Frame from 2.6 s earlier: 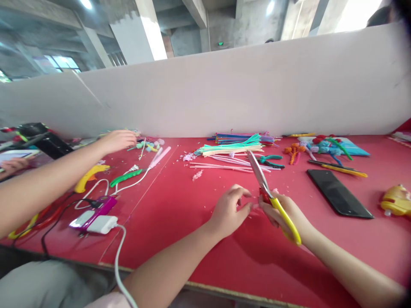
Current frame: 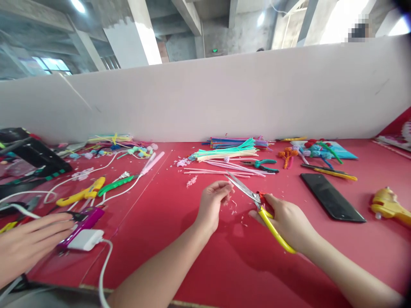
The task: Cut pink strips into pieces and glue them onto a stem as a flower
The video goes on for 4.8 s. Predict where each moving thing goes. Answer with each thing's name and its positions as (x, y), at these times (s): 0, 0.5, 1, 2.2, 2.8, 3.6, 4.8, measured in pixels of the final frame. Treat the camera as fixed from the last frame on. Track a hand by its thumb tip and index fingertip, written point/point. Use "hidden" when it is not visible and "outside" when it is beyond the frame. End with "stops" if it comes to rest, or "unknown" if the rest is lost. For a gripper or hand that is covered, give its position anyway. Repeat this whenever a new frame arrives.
short pink strip: (230, 185) (225, 180) (226, 181) (253, 209) (254, 211) (227, 181) (225, 179)
left hand: (231, 187)/(231, 187) (227, 185)/(229, 184) (228, 184)/(228, 183) (255, 213)/(256, 220) (256, 216)/(257, 220) (230, 186)/(230, 185) (228, 185)/(229, 182)

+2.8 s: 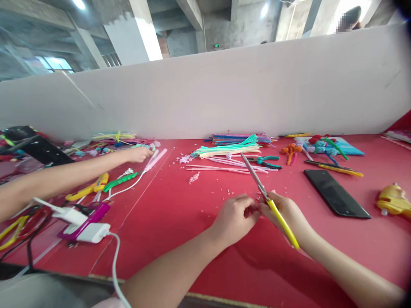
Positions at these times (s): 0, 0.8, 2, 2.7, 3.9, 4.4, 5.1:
yellow and red handled scissors: (266, 197) (258, 197) (259, 198) (268, 192) (257, 198) stops
short pink strip: (257, 206) (230, 177) (228, 175) (257, 203) (225, 175) stops
left hand: (259, 211)/(260, 215) (233, 182)/(233, 181) (231, 180)/(232, 178) (257, 203)/(258, 211) (229, 179)/(228, 179) stops

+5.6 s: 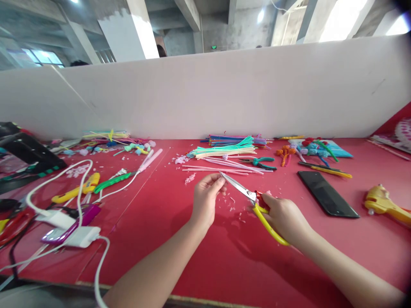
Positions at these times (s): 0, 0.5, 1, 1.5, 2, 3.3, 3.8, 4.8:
yellow and red handled scissors: (253, 198) (266, 191) (259, 195) (252, 197) (252, 197) (266, 194) (258, 195) (252, 197)
short pink strip: (222, 175) (252, 200) (249, 203) (222, 178) (222, 177) (252, 204) (240, 193) (223, 177)
left hand: (224, 180)/(224, 178) (249, 199)/(252, 205) (250, 203)/(249, 208) (225, 182)/(226, 182) (225, 181)/(226, 181) (253, 205)/(255, 213) (243, 194)/(243, 196) (226, 181)/(227, 179)
right hand: (253, 207)/(266, 210) (258, 201)/(256, 203) (255, 205)/(263, 210) (254, 208)/(260, 206) (254, 208)/(262, 208) (257, 205)/(258, 209) (255, 207)/(264, 210) (254, 208)/(262, 208)

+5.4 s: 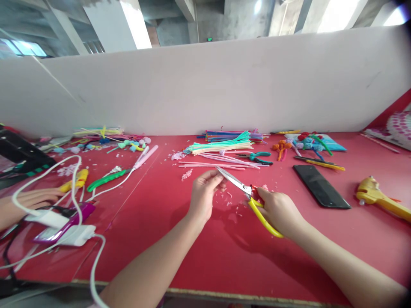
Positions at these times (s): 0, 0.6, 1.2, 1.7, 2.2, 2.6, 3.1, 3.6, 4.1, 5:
yellow and red handled scissors: (249, 192) (263, 186) (256, 189) (248, 192) (264, 189) (262, 193) (252, 193) (248, 193) stops
short pink strip: (220, 172) (248, 197) (237, 186) (218, 173) (247, 198) (248, 200) (227, 179) (219, 172) stops
left hand: (222, 176)/(224, 174) (248, 197)/(251, 205) (238, 187)/(239, 190) (223, 179)/(222, 179) (245, 201)/(246, 205) (249, 204)/(248, 209) (228, 180)/(228, 181) (222, 176)/(223, 176) stops
right hand: (252, 201)/(261, 203) (253, 196)/(252, 199) (251, 199)/(261, 203) (249, 202)/(256, 201) (252, 197)/(253, 200) (253, 202)/(253, 204) (249, 203)/(258, 202) stops

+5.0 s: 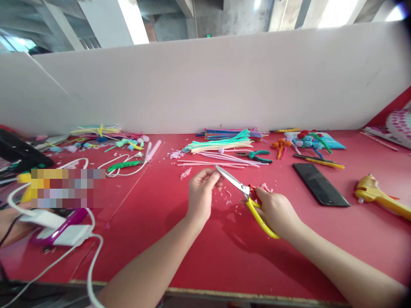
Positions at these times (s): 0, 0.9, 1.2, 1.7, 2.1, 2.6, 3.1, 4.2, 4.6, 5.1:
yellow and red handled scissors: (247, 192) (261, 187) (257, 191) (265, 188) (265, 187) (265, 184) (288, 159) (289, 157) (288, 159) (276, 164)
short pink strip: (217, 170) (247, 197) (248, 199) (250, 198) (249, 198) (248, 198) hidden hidden hidden hidden
left hand: (219, 174)/(221, 174) (247, 200)/(250, 206) (247, 203)/(251, 207) (250, 201)/(249, 208) (226, 184)/(226, 182) (247, 199)/(246, 208) (245, 197)/(242, 203) (228, 177)/(222, 166) (221, 168)/(214, 153) (195, 178)/(186, 159)

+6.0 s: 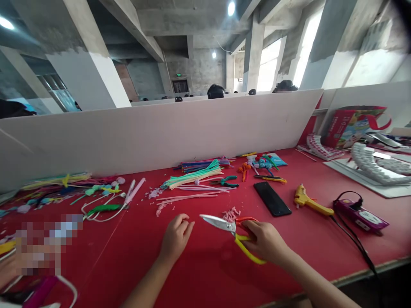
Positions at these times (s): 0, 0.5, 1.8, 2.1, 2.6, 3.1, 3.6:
yellow and red handled scissors: (232, 228) (261, 212) (235, 187) stops
left hand: (191, 226)/(193, 224) (183, 219)/(185, 215) (184, 225)/(188, 225) (185, 224)/(187, 220) (222, 246)/(214, 214) (183, 208)/(196, 197) (190, 208)/(191, 204)
right hand: (246, 238)/(244, 229) (260, 221)/(262, 215) (245, 198)/(244, 190) (243, 194)/(241, 189) (196, 234)/(192, 237) (179, 243)/(174, 213) (225, 188)/(225, 188)

